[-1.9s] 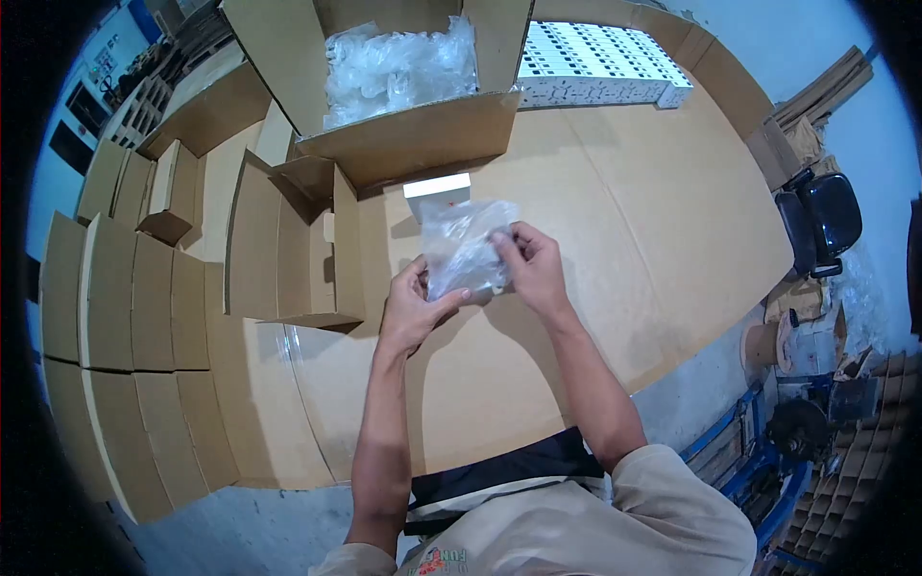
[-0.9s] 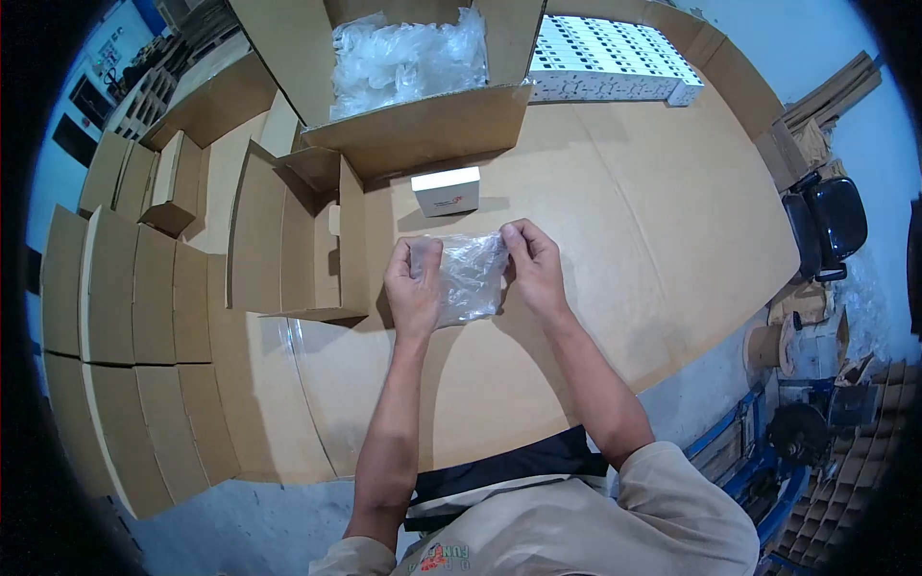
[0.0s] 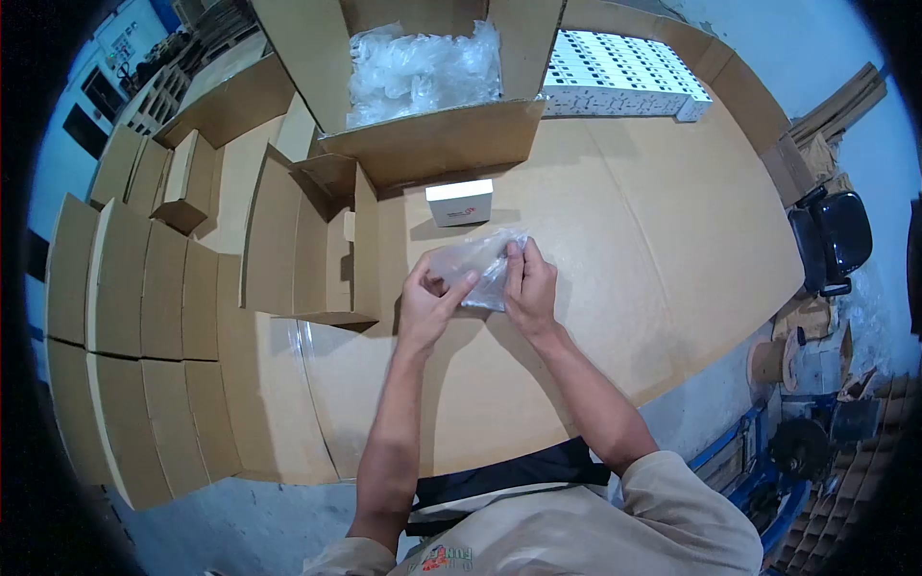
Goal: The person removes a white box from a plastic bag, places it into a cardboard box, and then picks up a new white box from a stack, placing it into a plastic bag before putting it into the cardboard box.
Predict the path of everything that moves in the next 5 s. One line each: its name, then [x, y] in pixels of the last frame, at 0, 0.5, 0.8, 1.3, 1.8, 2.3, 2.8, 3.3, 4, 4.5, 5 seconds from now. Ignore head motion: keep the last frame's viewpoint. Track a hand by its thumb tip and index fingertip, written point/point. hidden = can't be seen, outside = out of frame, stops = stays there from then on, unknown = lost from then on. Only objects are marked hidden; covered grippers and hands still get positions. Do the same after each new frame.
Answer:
clear plastic bag: [477, 269] [473, 285] [471, 291] [472, 290] [473, 291] [478, 295] [476, 274] [470, 265] [463, 262] [464, 270] [467, 271]
small white box with logo: [460, 203] [460, 203] [460, 203] [460, 203] [460, 203] [460, 203] [460, 203] [471, 200] [485, 183] [485, 215] [470, 223]
left hand: [474, 273]/[463, 256] [471, 273]/[463, 271] [470, 275]/[461, 267] [476, 278]/[463, 264] [488, 287]/[468, 245] [488, 298]/[473, 281] [476, 287]/[462, 271] [467, 276]/[450, 258] [462, 271]/[442, 252] [461, 273]/[446, 258] [459, 263]/[451, 248]
right hand: [512, 244]/[508, 254] [495, 256]/[501, 233] [491, 269]/[492, 257] [490, 271]/[485, 257] [476, 270]/[468, 229] [472, 275]/[471, 262] [505, 185]/[499, 167] [491, 208]/[492, 182] [521, 194]/[528, 188] [521, 204]/[526, 189] [497, 210]/[499, 196]

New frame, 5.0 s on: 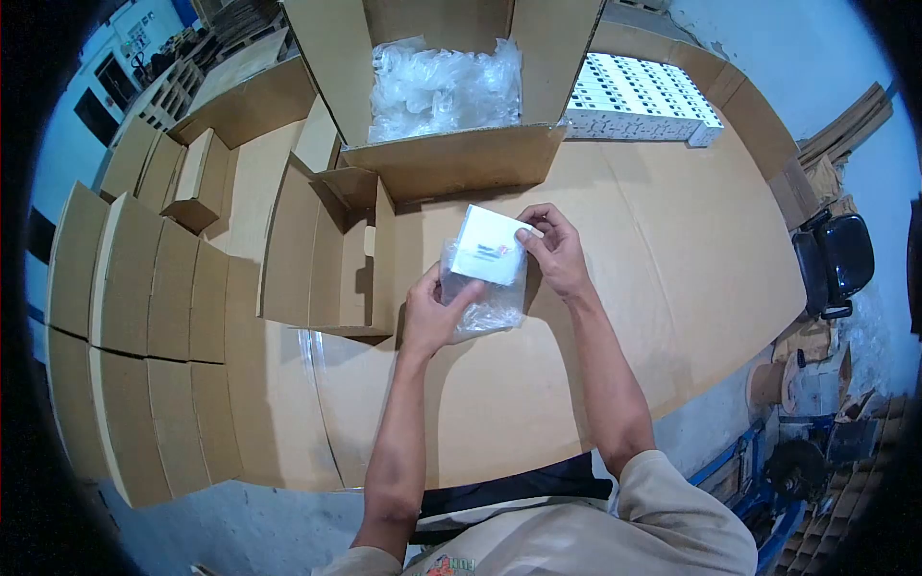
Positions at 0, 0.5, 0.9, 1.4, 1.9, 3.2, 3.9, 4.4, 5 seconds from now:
clear plastic bag: [484, 291] [480, 287] [484, 289] [483, 275] [484, 263] [482, 269] [480, 267] [477, 270] [483, 275]
small white box with logo: [490, 245] [485, 239] [483, 255] [485, 280] stops
left hand: [477, 283]/[469, 268] [455, 254]/[463, 258] [439, 252]/[458, 252] [440, 247]/[460, 245] [435, 250]/[455, 245] [458, 252]/[452, 258] [458, 250]/[447, 262] [458, 252]/[442, 250] [477, 274]/[474, 255]
right hand: [517, 233]/[519, 218] [499, 273]/[515, 214] [503, 269]/[509, 223] [512, 263]/[509, 251] [517, 244]/[517, 218] [506, 251]/[509, 254] [499, 279]/[493, 256] [498, 275]/[499, 254] [500, 275]/[501, 255]

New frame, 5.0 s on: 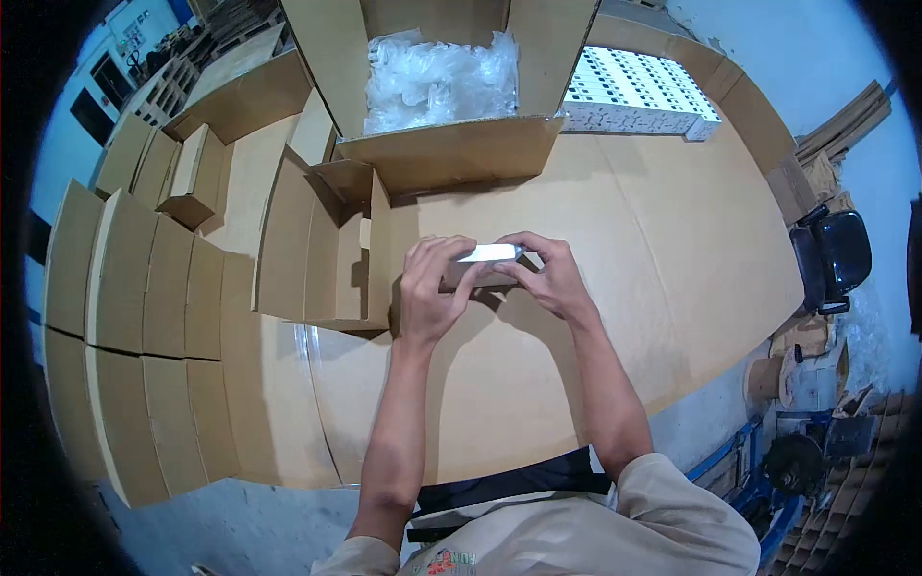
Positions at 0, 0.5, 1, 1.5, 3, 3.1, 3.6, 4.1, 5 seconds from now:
clear plastic bag: [480, 266] [479, 265] [473, 259] [369, 178] [341, 188] stops
small white box with logo: [483, 266] [481, 266] [479, 259] [379, 177] [342, 193] [343, 193] stops
left hand: [473, 265]/[470, 246] [477, 268]/[458, 236] [459, 312]/[415, 266] [473, 373]/[452, 327] [467, 376]/[450, 333] [468, 375]/[451, 332] [475, 354]/[461, 315] [479, 259]/[470, 224] [517, 225]/[503, 197]
right hand: [497, 267]/[498, 246] [503, 269]/[497, 233] [503, 262]/[498, 239] [422, 193]/[421, 179] [383, 189]/[361, 178] [385, 193]/[359, 177] [448, 213]/[411, 176] [602, 199]/[589, 155] [709, 150]/[721, 121]

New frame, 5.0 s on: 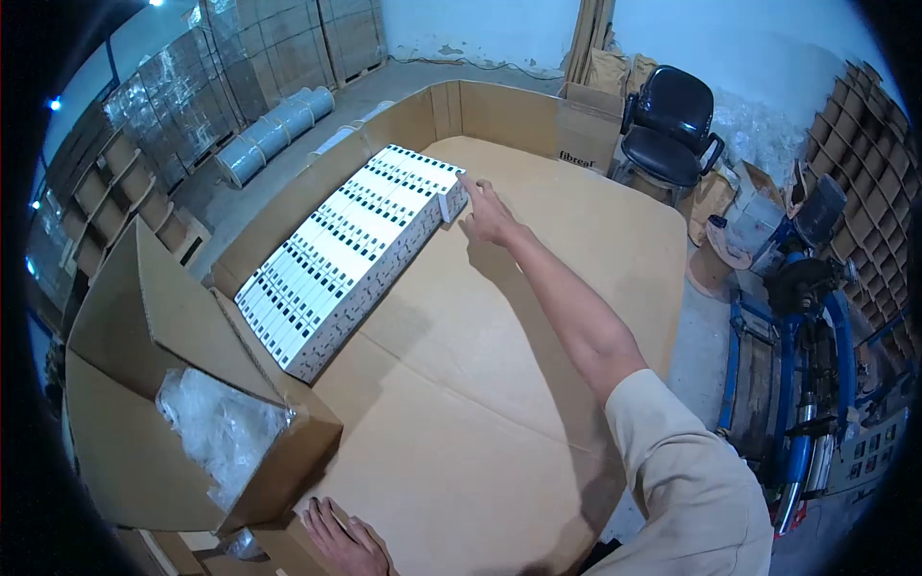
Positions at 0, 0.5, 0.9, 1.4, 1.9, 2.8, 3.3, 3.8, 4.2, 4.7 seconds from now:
small white box with logo: [454, 199] [461, 198] [472, 204] [411, 320] [342, 471] [317, 504] [329, 508] [328, 510] [323, 518] [323, 518]
left hand: [352, 519]/[326, 502] [351, 512]/[327, 497] [349, 513]/[326, 499] [335, 516]/[320, 504] [322, 526]/[303, 512] [318, 528]/[294, 513] [330, 529]/[313, 518] [329, 531]/[310, 519] [322, 541]/[288, 532] [191, 414]/[185, 408]
right hand: [472, 219]/[461, 176] [471, 192]/[465, 176] [486, 202]/[479, 188] [425, 318]/[412, 300] [351, 469]/[337, 448] [347, 507]/[332, 489] [354, 503]/[330, 481] [354, 504]/[329, 480] [373, 502]/[329, 472] [372, 500]/[332, 468]

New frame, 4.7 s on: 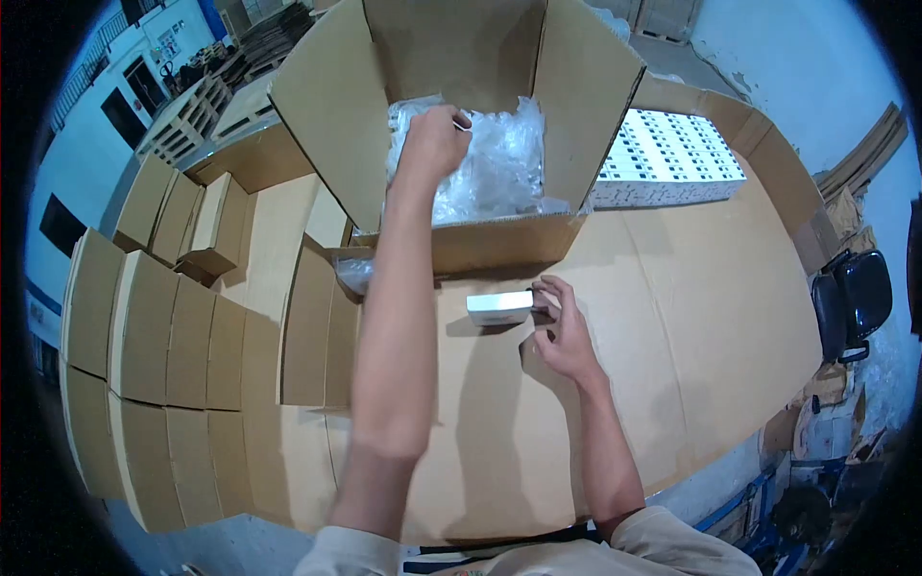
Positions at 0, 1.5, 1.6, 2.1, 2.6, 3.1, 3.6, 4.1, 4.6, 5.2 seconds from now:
clear plastic bag: hidden [492, 83] [488, 65] [476, 257] [499, 348] [497, 347] [514, 363] [524, 370] [545, 369] [496, 381]
left hand: [467, 134]/[458, 126] [477, 88]/[468, 87] [472, 71]/[464, 70] [456, 256]/[444, 252] [491, 355]/[483, 355] [478, 354]/[484, 356] [494, 370]/[493, 369] [496, 383]/[493, 379] [494, 388]/[492, 390] [452, 350]/[460, 359]
right hand: [543, 330]/[545, 279] [542, 331]/[542, 283] [542, 332]/[544, 284] [552, 353]/[560, 325] [511, 368]/[517, 358] [526, 372]/[529, 350] [535, 364]/[537, 348] [596, 332]/[586, 330] [596, 339]/[580, 352] [541, 360]/[534, 367]

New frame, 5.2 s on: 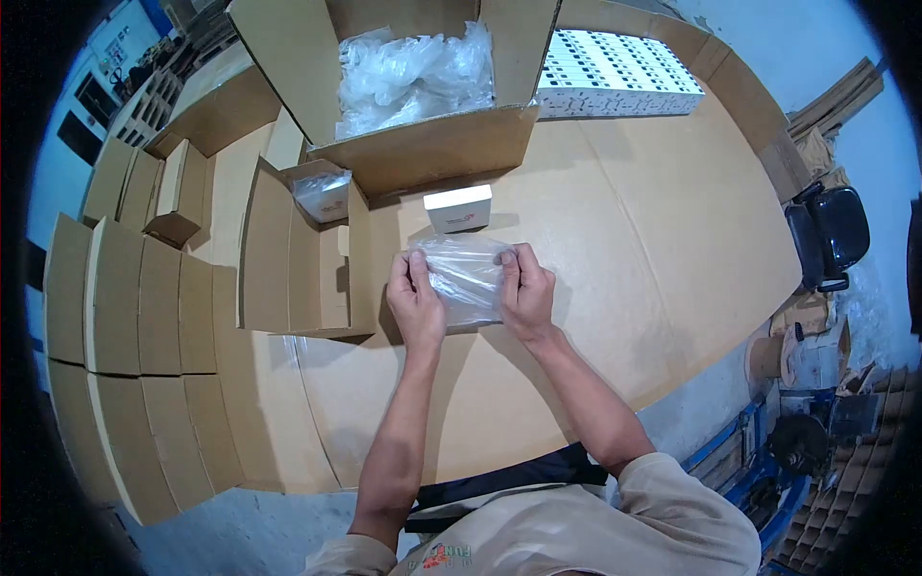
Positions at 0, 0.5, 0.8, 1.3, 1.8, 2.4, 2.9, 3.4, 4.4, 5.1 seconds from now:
left hand: [414, 252]/[425, 264] [447, 256]/[450, 266] [421, 253]/[441, 267] [465, 274]/[446, 263] [481, 291]/[461, 268] [485, 292]/[467, 263] [484, 290]/[465, 262] [476, 280]/[457, 260] [480, 296]/[468, 286] [483, 297]/[469, 287]
right hand: [507, 250]/[502, 262] [487, 254]/[485, 263] [502, 241]/[493, 269] [514, 242]/[510, 257] [545, 224]/[540, 226] [488, 257]/[491, 238] [491, 255]/[495, 239] [493, 265]/[494, 254] [450, 280]/[456, 263] [457, 270]/[451, 240]

